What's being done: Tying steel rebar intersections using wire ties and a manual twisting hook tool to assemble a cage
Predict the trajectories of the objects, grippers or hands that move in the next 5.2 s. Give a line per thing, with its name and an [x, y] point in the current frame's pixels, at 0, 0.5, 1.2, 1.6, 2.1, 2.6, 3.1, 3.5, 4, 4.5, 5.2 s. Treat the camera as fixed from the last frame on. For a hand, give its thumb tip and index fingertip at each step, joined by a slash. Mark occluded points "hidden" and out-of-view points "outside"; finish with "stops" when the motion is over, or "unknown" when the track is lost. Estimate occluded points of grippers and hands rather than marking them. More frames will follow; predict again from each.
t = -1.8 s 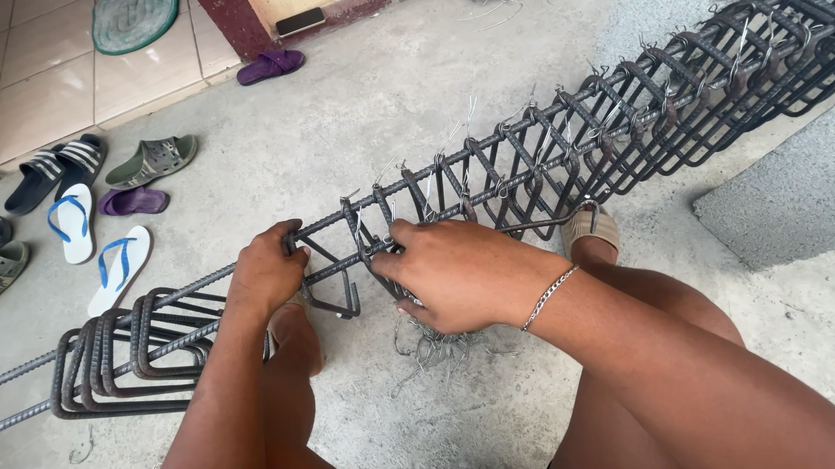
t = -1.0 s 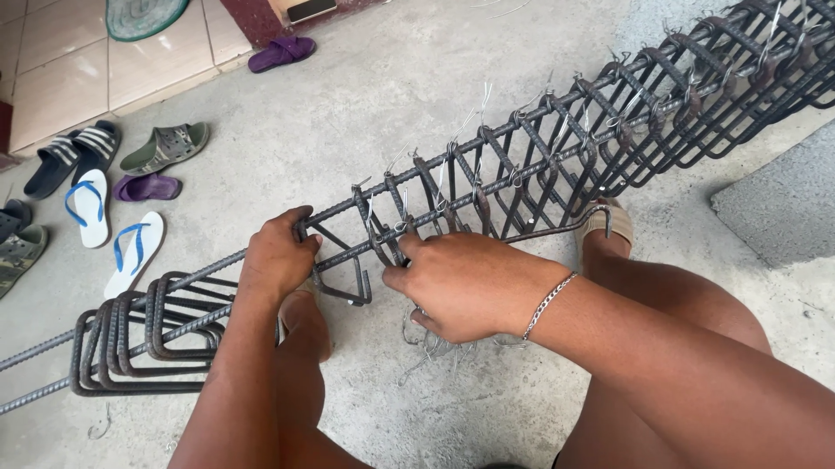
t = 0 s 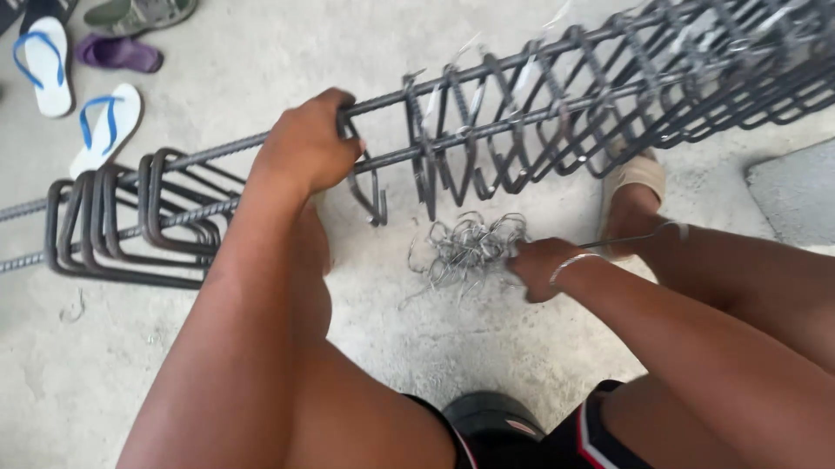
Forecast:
steel twisting hook tool with loop handle: [600, 244] [541, 313] [524, 299] [513, 299] stops
rectangular rebar stirrup: [363, 169] [377, 178] [384, 184] [370, 178] [362, 156] stops
looped silver wire tie: hidden hidden hidden [431, 275] [416, 267] [452, 159] [465, 126] [513, 127] [538, 133] [522, 132] [528, 108]
left hand: [357, 149]/[348, 110] [369, 147]/[358, 106] [371, 148]/[364, 115] [336, 118]/[331, 88] [385, 129]/[406, 115] [421, 112]/[472, 123] [447, 105]/[462, 126] [487, 109]/[489, 142] [508, 110]/[525, 149] [482, 97]/[504, 135] [476, 91]/[504, 91]
right hand: [529, 297]/[518, 273] [489, 347]/[488, 332] [445, 293]/[444, 290] [451, 296]/[442, 288] [434, 290]/[430, 288] [548, 176]/[517, 164] [497, 105]/[486, 120] [536, 155]/[537, 135] [561, 141]/[570, 160] [540, 162]/[549, 144] [553, 144]/[532, 122]

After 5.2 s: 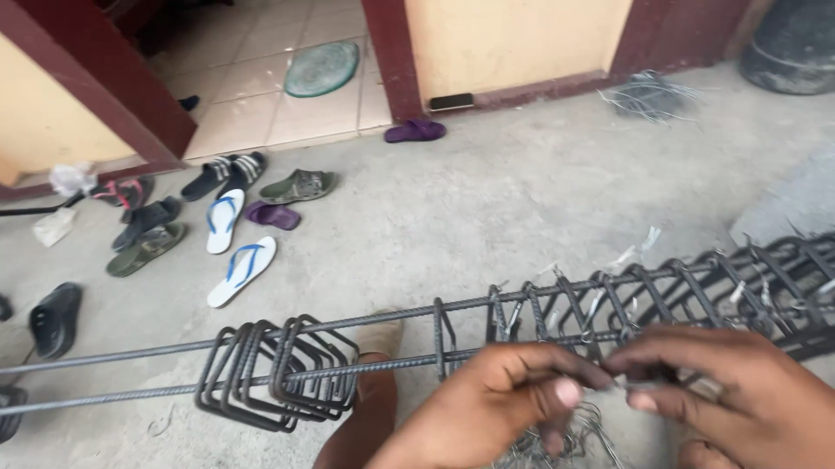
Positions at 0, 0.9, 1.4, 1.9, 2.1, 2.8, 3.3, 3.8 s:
looped silver wire tie: [618, 383] [566, 425] [591, 405] [590, 389] [607, 365] [585, 375] [576, 367] [601, 353]
left hand: [575, 388]/[600, 387] [534, 435]/[527, 441] [550, 418]/[549, 435] [558, 410]/[560, 402] [561, 411]/[556, 415] [555, 419]/[552, 408] [555, 407]/[553, 420] [536, 384]/[550, 404]
right hand: [642, 405]/[618, 374] [598, 446]/[617, 467] [629, 441]/[590, 399] [639, 397]/[619, 392] [634, 373]/[601, 349] [579, 363]/[556, 375] [573, 358]/[562, 363] [578, 357]/[597, 402]

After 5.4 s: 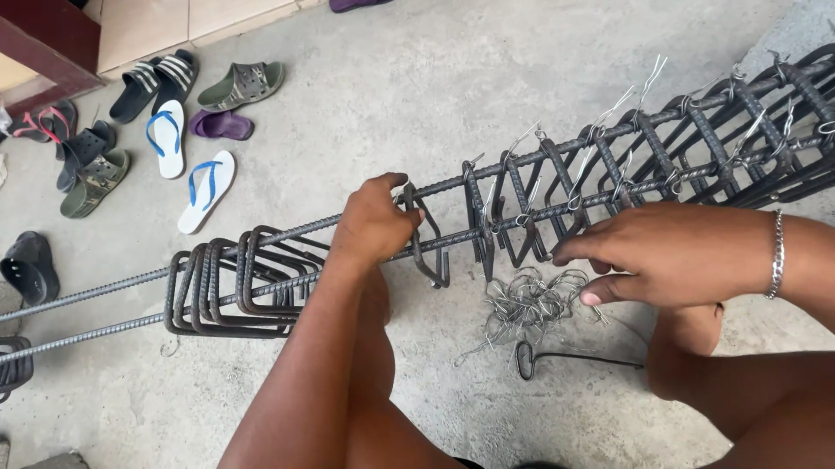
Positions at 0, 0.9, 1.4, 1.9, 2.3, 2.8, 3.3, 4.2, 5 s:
steel twisting hook tool with loop handle: [571, 356] [571, 356] [571, 356] [571, 356] [571, 356] [571, 356] [540, 367] [455, 284] [504, 78]
rectangular rebar stirrup: [427, 237] [444, 229] stops
looped silver wire tie: [401, 198] [422, 187] [422, 182] [416, 185] [406, 177] [397, 191] [403, 182] [410, 173] [435, 178]
left hand: [414, 218]/[402, 183] [438, 204]/[421, 173] [441, 198]/[426, 173] [434, 198]/[419, 171] [405, 193]/[416, 191] [399, 203]/[405, 189] [407, 194]/[413, 186] [405, 182]/[404, 177] [423, 198]/[425, 190]
right hand: [591, 301]/[572, 268] [622, 319]/[574, 298] unknown

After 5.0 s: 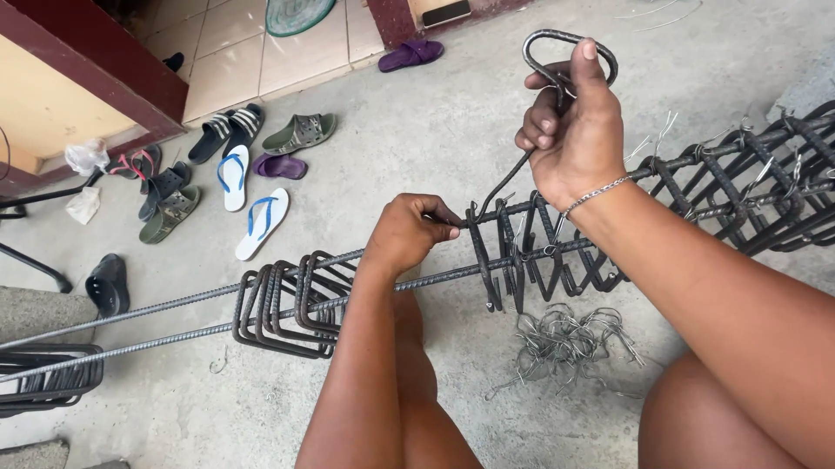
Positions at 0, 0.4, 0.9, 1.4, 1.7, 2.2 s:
steel twisting hook tool with loop handle: [535, 141] [539, 145] [538, 145] [486, 184] [434, 273] [434, 328]
looped silver wire tie: [466, 219] [467, 221] [467, 211] [459, 203] [459, 182] [481, 204]
left hand: [455, 236]/[457, 229] [455, 238]/[457, 233] [455, 218]/[457, 213] [455, 192]/[458, 197] [468, 197]/[460, 194] [479, 201]/[478, 201]
right hand: [597, 45]/[537, 83] [606, 46]/[544, 80] [593, 47]/[527, 89] [481, 156]/[473, 185] [431, 286]/[451, 287] [418, 409]/[458, 376]

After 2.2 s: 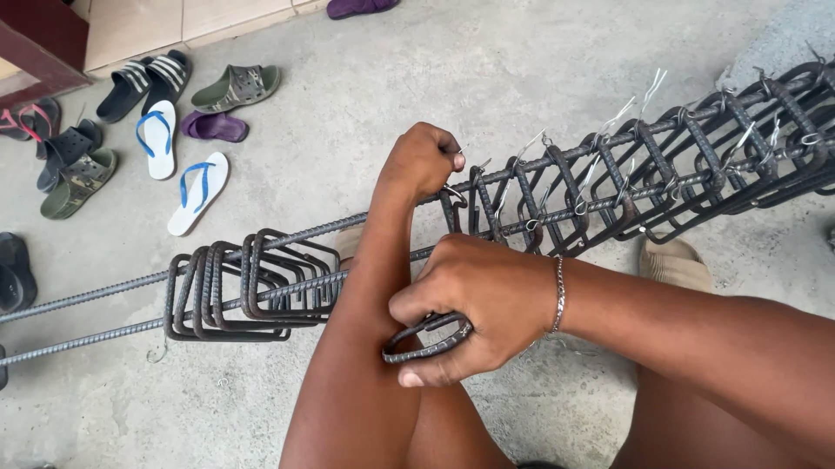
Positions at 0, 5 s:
looped silver wire tie: [461, 167] [412, 164]
left hand: [459, 164]/[457, 164] [462, 323]/[460, 313]

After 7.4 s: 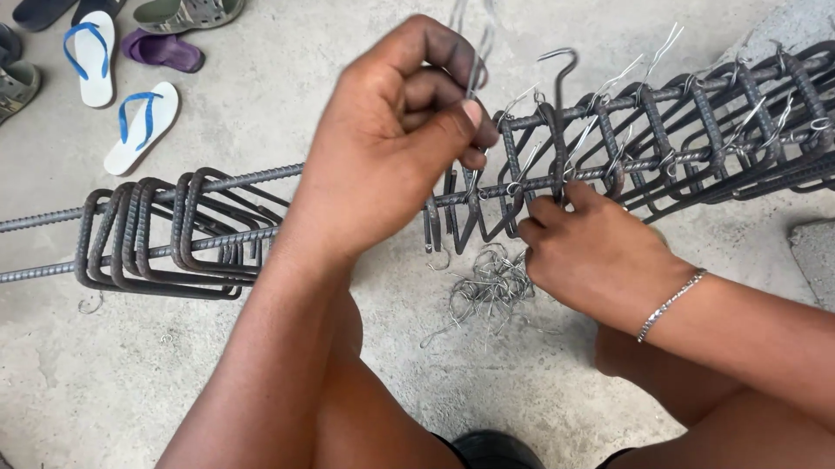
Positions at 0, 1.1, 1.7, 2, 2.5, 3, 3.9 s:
steel twisting hook tool with loop handle: [560, 146] [494, 156] [459, 330] [459, 330] [459, 330] [454, 329] [697, 108]
looped silver wire tie: [478, 65] [368, 43] [408, 106] [405, 102] [412, 102] [400, 106] [411, 114]
left hand: [470, 114]/[471, 87] [377, 110]/[413, 83] [431, 166]/[411, 122] [433, 171]/[407, 115] [437, 177]/[413, 114] [415, 141]/[408, 120] [417, 144]/[408, 147]
right hand: [561, 245]/[567, 254] [521, 298]/[510, 288] [496, 255]/[508, 274] [509, 326]/[511, 337] [493, 334]/[489, 325] [490, 359]/[482, 345] [784, 153]/[743, 99]

